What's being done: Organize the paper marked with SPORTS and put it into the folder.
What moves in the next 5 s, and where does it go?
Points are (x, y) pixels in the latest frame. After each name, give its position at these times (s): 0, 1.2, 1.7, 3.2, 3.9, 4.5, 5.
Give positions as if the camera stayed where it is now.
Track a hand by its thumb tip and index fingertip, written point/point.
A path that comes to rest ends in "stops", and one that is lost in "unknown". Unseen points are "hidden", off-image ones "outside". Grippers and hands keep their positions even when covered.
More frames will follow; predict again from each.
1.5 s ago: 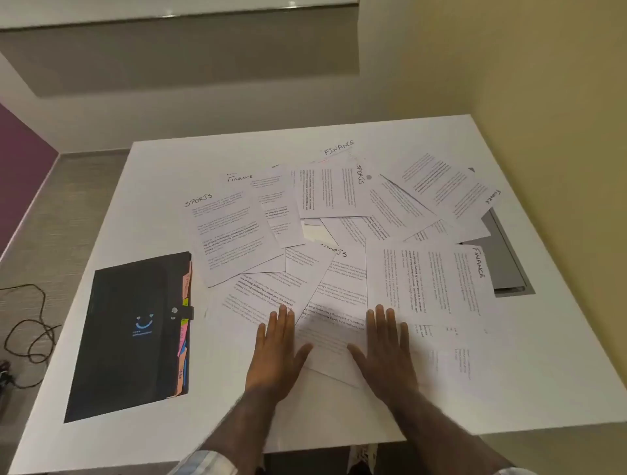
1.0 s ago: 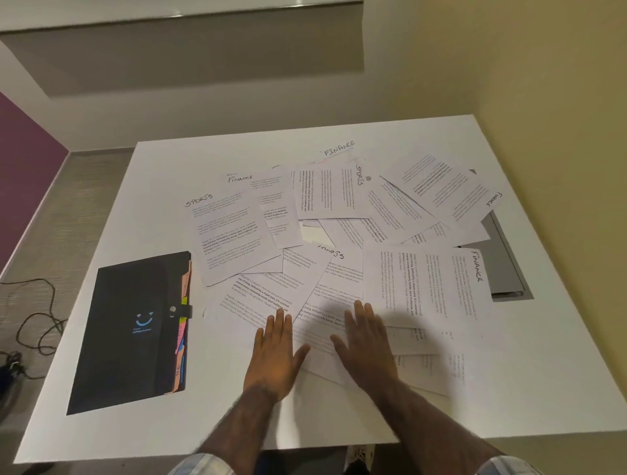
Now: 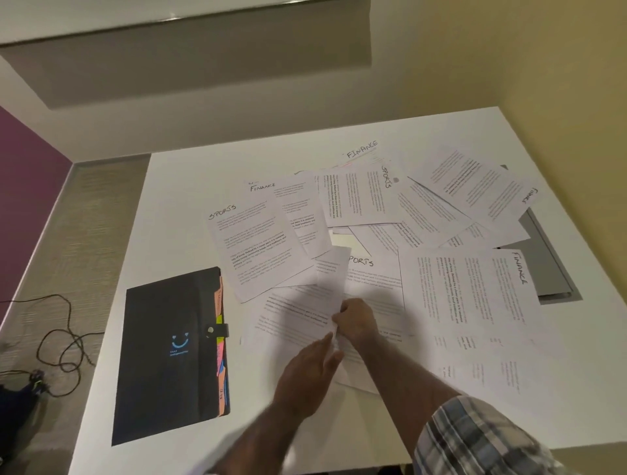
white sheet marked SPORTS: (297, 311) (350, 328) (351, 330) hidden hidden hidden hidden
white sheet marked SPORTS: (258, 245) (258, 245) (258, 244) (325, 288) (322, 261) (327, 271) (364, 274)
left hand: (339, 352)/(331, 330) (294, 300)/(311, 319) (249, 257)/(228, 252) (276, 271)/(290, 279) (291, 274)/(287, 258) (299, 281)/(298, 275) (328, 252)/(328, 251)
right hand: (337, 320)/(335, 322) (386, 332)/(377, 327) (383, 327)/(378, 323) (355, 275)/(360, 266) (348, 266)/(351, 254) (366, 278)/(360, 269) (405, 272)/(399, 261)

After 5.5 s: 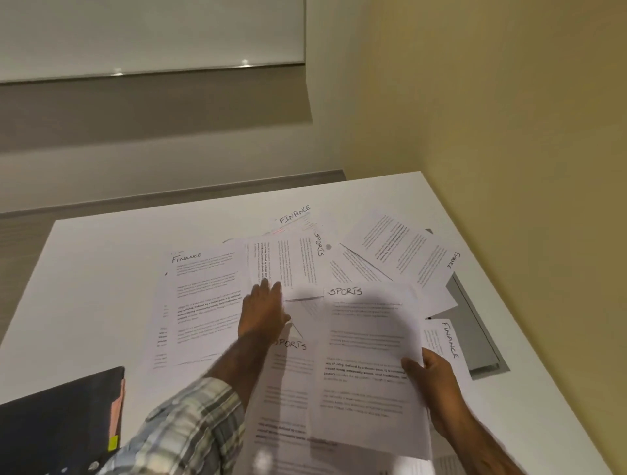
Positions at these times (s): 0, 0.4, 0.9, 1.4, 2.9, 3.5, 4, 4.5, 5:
white sheet marked SPORTS: (372, 367) (374, 350) (378, 346) (378, 383) (217, 324) hidden hidden hidden hidden
white sheet marked SPORTS: (286, 262) (290, 262) (322, 286) (365, 310) (291, 333) (283, 352) (274, 369) (303, 396) (328, 391)
white sheet marked Finance: (204, 306) (204, 306) (221, 326) (196, 359) stops
white sheet marked Finance: (441, 345) (441, 345) (441, 345) (441, 345) (441, 345) (441, 345) (441, 345) (401, 365) (408, 365)
white sheet marked ADMIN: hidden hidden hidden hidden (386, 433) (386, 433) (386, 433) (386, 433) (405, 428)
left hand: (290, 316)/(278, 284) (294, 294)/(290, 283) (346, 293)/(340, 291) (401, 311)/(390, 311) (257, 345)/(252, 314) (253, 359)/(250, 365) (244, 360)/(241, 347) (276, 382)/(275, 369) (308, 378)/(298, 364)
right hand: (407, 363)/(399, 356) (410, 348)/(404, 342) (405, 337)/(402, 333) (400, 330)/(394, 329) (336, 328)/(335, 306) (324, 353)/(321, 342) (438, 406)/(458, 413) (456, 418)/(494, 423) (465, 416)/(472, 421)

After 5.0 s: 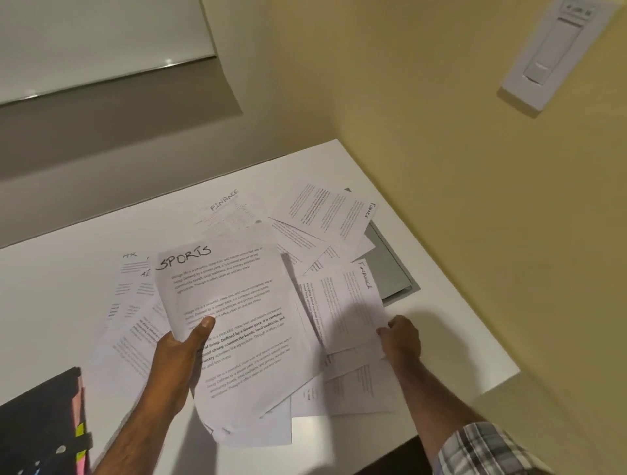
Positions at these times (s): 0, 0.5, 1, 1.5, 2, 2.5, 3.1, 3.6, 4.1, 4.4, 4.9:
white sheet marked SPORTS: (240, 328) (240, 312) (239, 309) (232, 306) (231, 305) (234, 305) (238, 303) (252, 309) (242, 304) (234, 296) (201, 285)
white sheet marked Finance: (338, 306) (344, 303) (350, 299) (335, 295) (301, 265) stops
white sheet marked ADMIN: (351, 360) (356, 348) (359, 350) (350, 335) (375, 316) (344, 314) (340, 329) (323, 344) stops
left hand: (216, 319)/(213, 314) (216, 306)/(216, 296) (215, 303)/(215, 289) (207, 302)/(209, 290) (207, 301)/(211, 290) (211, 303)/(216, 294) (216, 300)/(217, 286) (225, 298)/(222, 291) (220, 313)/(216, 317) (209, 304)/(209, 304) (188, 298)/(175, 295)
right hand: (380, 331)/(386, 333) (384, 322)/(386, 315) (398, 327)/(404, 322) (380, 324)/(375, 308) (426, 336)/(433, 328) (364, 335)/(355, 323) (350, 374)/(348, 388) (287, 308)/(286, 298) (279, 304)/(271, 288) (286, 280)/(287, 275) (324, 240)/(342, 223)

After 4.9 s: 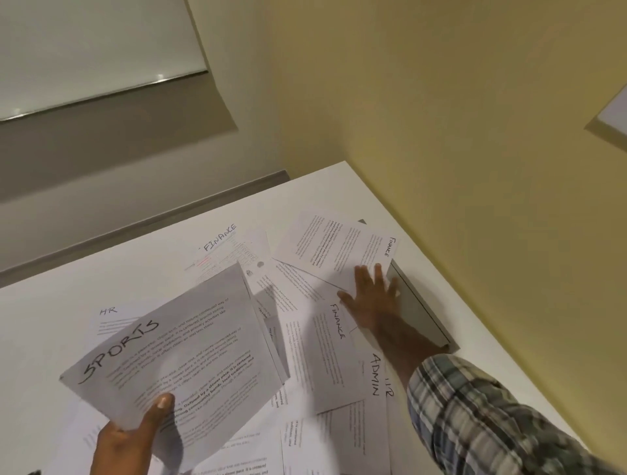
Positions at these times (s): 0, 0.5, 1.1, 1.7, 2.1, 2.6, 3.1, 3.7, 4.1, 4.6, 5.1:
white sheet marked SPORTS: (191, 372) (201, 352) (206, 353) (205, 353) (197, 356) (199, 360) (209, 358) (174, 394) (159, 393) (271, 417) (329, 366)
white sheet marked Finance: (108, 466) (108, 466) (108, 466) (108, 466) (108, 466) (108, 466) (108, 466) (108, 466) (108, 466) (108, 466) (152, 414)
white sheet marked Finance: (313, 353) (313, 353) (313, 353) (313, 353) (313, 353) (313, 353) (313, 353) (320, 384) (388, 369) (390, 382) (390, 382)
white sheet marked ADMIN: (353, 406) (353, 406) (353, 406) (353, 406) (353, 406) (353, 406) (353, 406) (344, 431) (416, 413) (449, 362) (449, 362)
white sheet marked Finance: (336, 249) (337, 249) (284, 279) stops
white sheet marked HR: (372, 294) (372, 294) (372, 294) (353, 277) (352, 280) (355, 276) (366, 272) stops
left hand: (174, 399)/(157, 389) (194, 375)/(168, 364) (194, 379)/(175, 366) (203, 377)/(176, 366) (183, 388)/(160, 370) (182, 393)/(169, 373) (195, 392)/(186, 379) (152, 436)/(148, 411) (138, 434)/(136, 412) (221, 414)/(224, 404) (153, 439)/(106, 428)
right hand: (341, 290)/(360, 265) (333, 285)/(340, 258) (292, 332)/(282, 313) (360, 296)/(390, 282) (366, 297)/(393, 278) (383, 292)/(386, 286) (395, 321)/(400, 318) (364, 367)/(368, 371) (471, 370)/(467, 363) (318, 398)/(310, 385) (364, 369)/(356, 359)

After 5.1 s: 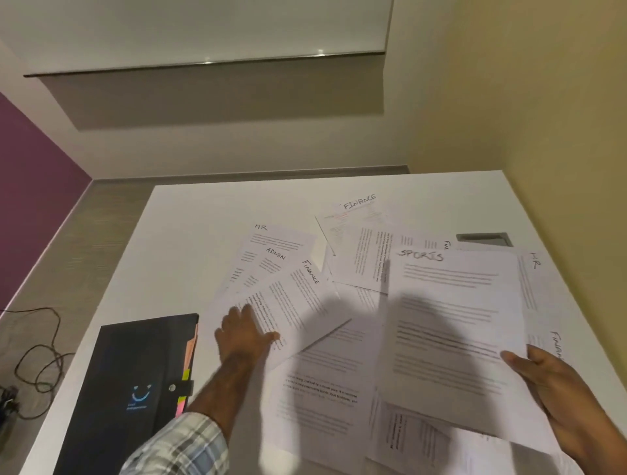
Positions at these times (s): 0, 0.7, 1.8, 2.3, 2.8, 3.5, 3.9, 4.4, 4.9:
white sheet marked SPORTS: (458, 341) (461, 315) (427, 360) (355, 370) (265, 445) (281, 435) (271, 439) (276, 430) (267, 437)
white sheet marked SPORTS: (323, 392) (323, 392) (310, 360) (270, 371) hidden hidden hidden hidden hidden
white sheet marked Finance: (284, 313) (249, 281) (236, 289) stops
left hand: (279, 332)/(248, 309) (257, 293)/(226, 281) (269, 379)/(280, 370) (265, 405)/(279, 383) (202, 464)/(225, 413) (233, 440)/(230, 418) (217, 445)/(229, 413) (229, 440)/(233, 422) (219, 450)/(233, 413)
right hand: (501, 357)/(490, 347) (499, 336)/(494, 325) (476, 375)/(464, 362) (406, 379)/(395, 359) (314, 448)/(312, 414) (333, 453)/(328, 417) (334, 452)/(328, 413) (320, 448)/(318, 412) (331, 451)/(318, 456)

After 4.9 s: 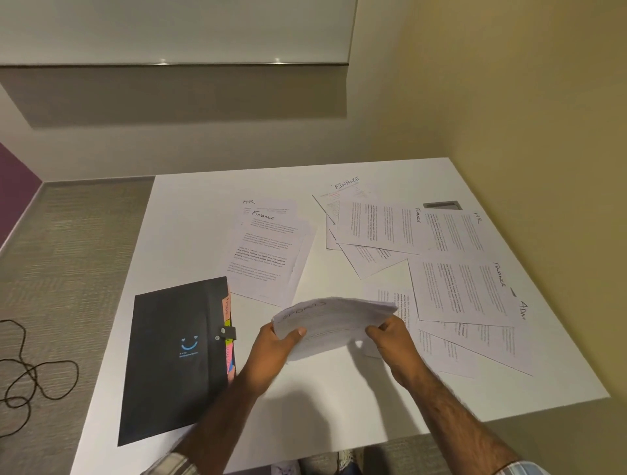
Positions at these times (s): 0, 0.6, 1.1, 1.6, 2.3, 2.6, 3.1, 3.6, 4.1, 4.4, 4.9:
white sheet marked SPORTS: (331, 325) (327, 321) (284, 335) (296, 329) (279, 323) (251, 318) (228, 324) (216, 322) (210, 327) hidden hidden
left hand: (306, 329)/(304, 314) (299, 327)/(297, 317) (242, 313)/(255, 317) (232, 351)/(188, 331) (212, 348)/(201, 346) (206, 342)/(198, 338) (207, 341)/(195, 333) (209, 337)/(190, 329) (217, 351)/(197, 335) (213, 345)/(202, 338) (223, 362)/(204, 340)
right hand: (372, 334)/(368, 331) (359, 328)/(353, 324) (333, 328)/(325, 332) (339, 331)/(333, 335) (321, 321)/(314, 324) (297, 316)/(289, 316) (255, 305)/(250, 312) (234, 307)/(234, 317) (211, 323)/(213, 328) (208, 325)/(208, 330) (221, 319)/(226, 319)

